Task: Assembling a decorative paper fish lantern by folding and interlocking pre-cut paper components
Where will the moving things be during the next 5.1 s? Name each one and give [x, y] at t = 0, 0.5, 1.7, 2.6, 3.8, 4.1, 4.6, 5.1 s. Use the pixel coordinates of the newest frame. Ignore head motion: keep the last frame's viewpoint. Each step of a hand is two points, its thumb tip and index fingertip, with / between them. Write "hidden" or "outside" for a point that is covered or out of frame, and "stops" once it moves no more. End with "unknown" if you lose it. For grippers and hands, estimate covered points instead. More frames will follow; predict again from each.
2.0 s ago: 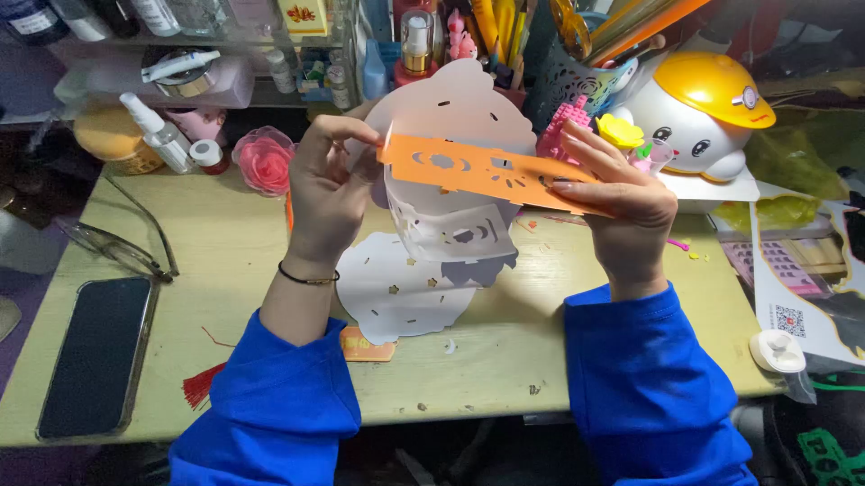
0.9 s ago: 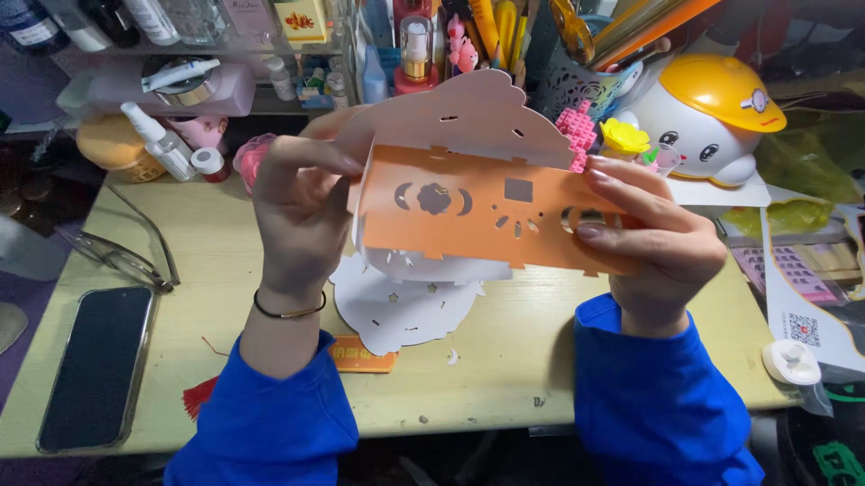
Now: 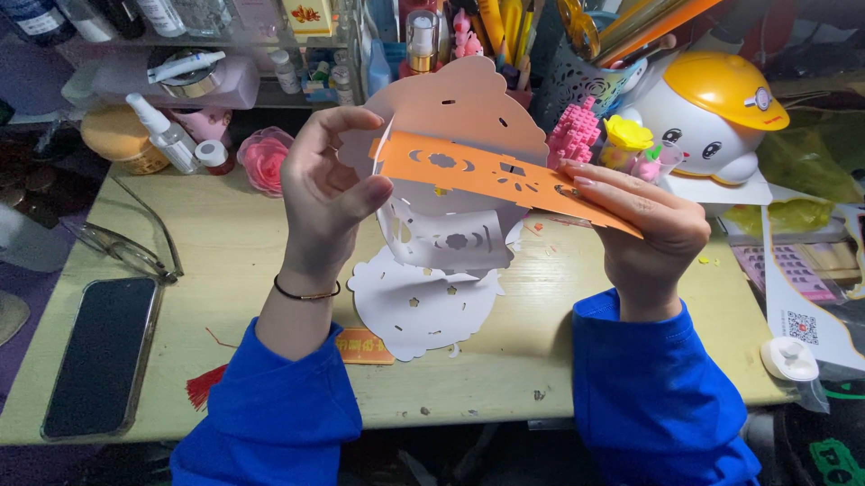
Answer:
orange cut-out paper strip: [500, 178] [593, 122] [512, 178] [540, 176] [527, 177] [502, 222] [446, 265] [465, 249]
paper fish lantern body with side wall: [449, 119] [427, 144] [416, 107] [433, 227] [441, 271] [427, 250] [413, 257] [419, 248]
left hand: [387, 182]/[368, 123] [338, 146]/[331, 102] [325, 133]/[323, 99] [377, 126]/[393, 153] [398, 136]/[407, 163] [410, 146]/[410, 163] [410, 144]/[431, 164] [415, 146]/[395, 190]
right hand: [583, 199]/[576, 185] [642, 160]/[660, 154] [578, 188]/[589, 183] [619, 63]/[618, 52] [593, 119]/[598, 70] [568, 152]/[569, 87] [507, 198]/[500, 133] [437, 242]/[474, 173]

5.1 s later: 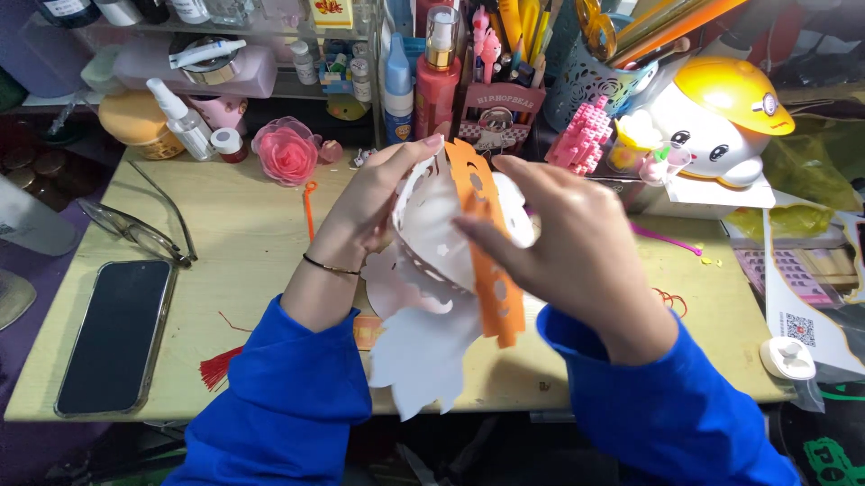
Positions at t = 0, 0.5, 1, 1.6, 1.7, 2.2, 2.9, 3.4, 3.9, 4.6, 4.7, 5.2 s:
orange cut-out paper strip: [484, 236] [473, 162] [474, 172] [540, 157] [561, 153] [567, 144] [561, 146] [590, 144] [583, 145] [576, 166] [565, 168] [551, 179]
paper fish lantern body with side wall: [435, 236] [438, 216] [464, 124] [467, 133] [468, 134] [456, 147] [489, 143] [499, 158] [502, 165] [503, 159] [498, 153] [497, 146]
left hand: [435, 136]/[414, 179] [436, 143]/[446, 129] [410, 161]/[413, 102] [391, 148]/[393, 121] [412, 143]/[433, 112] [422, 187]/[450, 131] [457, 171]/[480, 190] [470, 188]/[499, 158] [484, 204]/[499, 152] [471, 199]/[493, 153] [468, 191]/[489, 149] [459, 187]/[479, 153]
right hand: [458, 228]/[494, 163] [448, 209]/[487, 128] [481, 188]/[459, 164] [500, 173]/[494, 190] [503, 179]/[491, 195] [487, 187]/[478, 205] [523, 179]/[502, 178] [549, 192]/[508, 182] [542, 183]/[514, 174] [577, 138]/[563, 149] [587, 133]/[577, 140] [600, 146]/[571, 150]

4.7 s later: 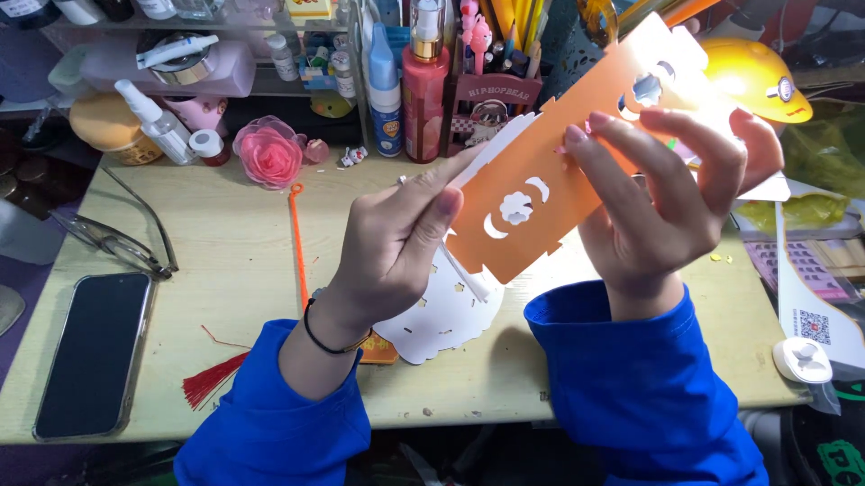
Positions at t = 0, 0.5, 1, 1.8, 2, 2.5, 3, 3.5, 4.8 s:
orange cut-out paper strip: [561, 169] [546, 181] [526, 190] [485, 182] [487, 182] [490, 186] [488, 190] [485, 192] [489, 313]
paper fish lantern body with side wall: [487, 155] [485, 147] [467, 149] [462, 148] [469, 143] [475, 139] [478, 143] [471, 145] [436, 359]
left hand: [454, 198]/[477, 150] [443, 194]/[466, 155] [444, 206]/[472, 144] [455, 144]/[469, 144] [449, 143]/[467, 143] [453, 148]/[468, 145] [452, 150]/[467, 150] [449, 152]/[467, 154] [447, 309]/[466, 306]
right hand: [584, 130]/[573, 138] [599, 144]/[567, 149] [553, 151]/[535, 151] [507, 157]/[475, 156] [520, 164]/[484, 162] [504, 156]/[489, 153] [491, 162]/[478, 160] [492, 161]/[478, 161] [465, 322]/[469, 316]

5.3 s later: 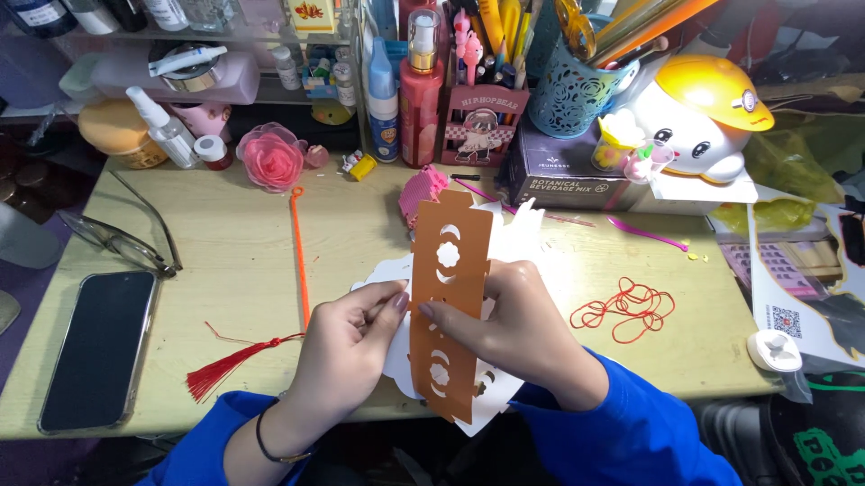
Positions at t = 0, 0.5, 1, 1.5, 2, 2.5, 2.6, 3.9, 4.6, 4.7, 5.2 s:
orange cut-out paper strip: [447, 300] [300, 278] [180, 124] [277, 123] [290, 127] [289, 126] [293, 129] [321, 140] [467, 181] [469, 181] [453, 219]
paper fish lantern body with side wall: [497, 257] [372, 278] [313, 124] [383, 110] [392, 118] [396, 115] [398, 120] [411, 134] [426, 146] [426, 156] [501, 205]
pink building-block figure: [422, 193] [429, 191] [433, 190] [529, 145] [559, 132] [557, 130] [558, 136] [562, 124] stops
left hand: [403, 299]/[423, 306] [283, 278]/[285, 262] [225, 152]/[227, 146] [308, 142]/[307, 121] [318, 144]/[321, 132] [326, 154]/[318, 153] [328, 152]/[323, 150] [325, 168]/[342, 139] [395, 213]/[408, 201] [395, 223]/[405, 206] [411, 236]/[412, 227]
right hand: [430, 306]/[434, 311] [626, 217]/[587, 221] [418, 202]/[458, 193] [516, 164]/[543, 148] [552, 160]/[570, 144] [591, 125]/[580, 84] [574, 149]/[546, 108] [570, 140]/[598, 85] [421, 209]/[423, 201] [429, 218]/[429, 204] [431, 241]/[438, 234]

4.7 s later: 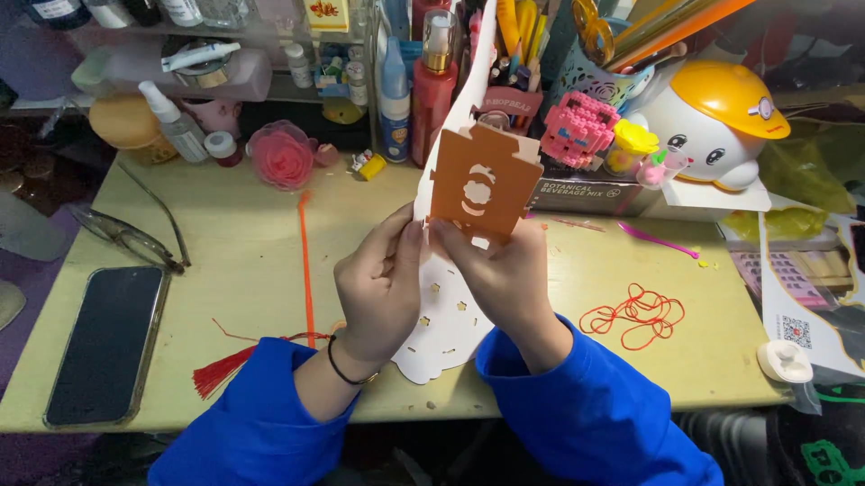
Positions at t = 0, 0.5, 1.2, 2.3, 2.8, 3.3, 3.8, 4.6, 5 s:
orange cut-out paper strip: [482, 186] [463, 223] [468, 223] [436, 324] [329, 316] [343, 297] [341, 311] [355, 314] [348, 311]
paper fish lantern body with side wall: [439, 159] [512, 210] [434, 240] [422, 273] [413, 254] [419, 252] [410, 252] [404, 254] [411, 248]
left hand: [407, 227]/[417, 209] [421, 239]/[422, 230] [415, 226]/[421, 246] [419, 373]/[414, 339] [446, 308]/[435, 320] [433, 320]/[424, 322] [464, 294]/[447, 309] [460, 289]/[454, 302] [460, 285]/[459, 296]
right hand: [441, 222]/[441, 208] [441, 245]/[448, 238] [442, 235]/[449, 234] [454, 321]/[456, 311] [487, 306]/[485, 312] [484, 310]/[483, 309] [483, 279]/[479, 264] [486, 292]/[471, 275] [492, 292]/[476, 280]

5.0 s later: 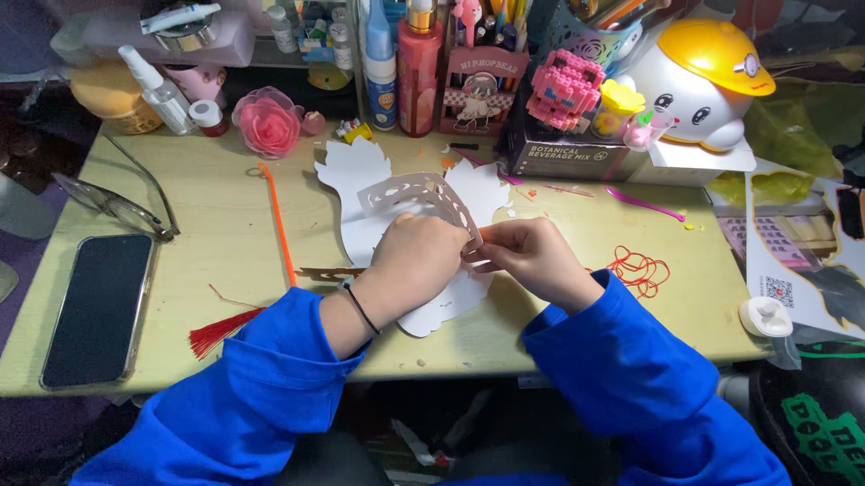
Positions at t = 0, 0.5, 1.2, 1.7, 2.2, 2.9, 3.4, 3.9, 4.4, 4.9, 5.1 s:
orange cut-out paper strip: [338, 274] [345, 258] [354, 246] [354, 258] [354, 261] [352, 266] [353, 263] [354, 265] [353, 268] [352, 273] [314, 280]
left hand: [449, 248]/[447, 258] [454, 243]/[448, 260] [448, 256]/[434, 273] [440, 270]/[428, 287] [447, 274]/[430, 289] [436, 285]/[429, 290] [444, 269]/[432, 284] [448, 264]/[432, 287] [442, 279]/[428, 293] [432, 274]/[421, 288] [428, 268]/[417, 247]
right hand: [479, 252]/[464, 241] [482, 248]/[471, 243] [458, 257]/[455, 258] [455, 263]/[451, 261] [457, 270]/[453, 268] [452, 270]/[447, 273] [458, 271]/[448, 275] [455, 275]/[447, 279] [452, 267]/[457, 271] [448, 261]/[446, 261] [453, 257]/[449, 257]

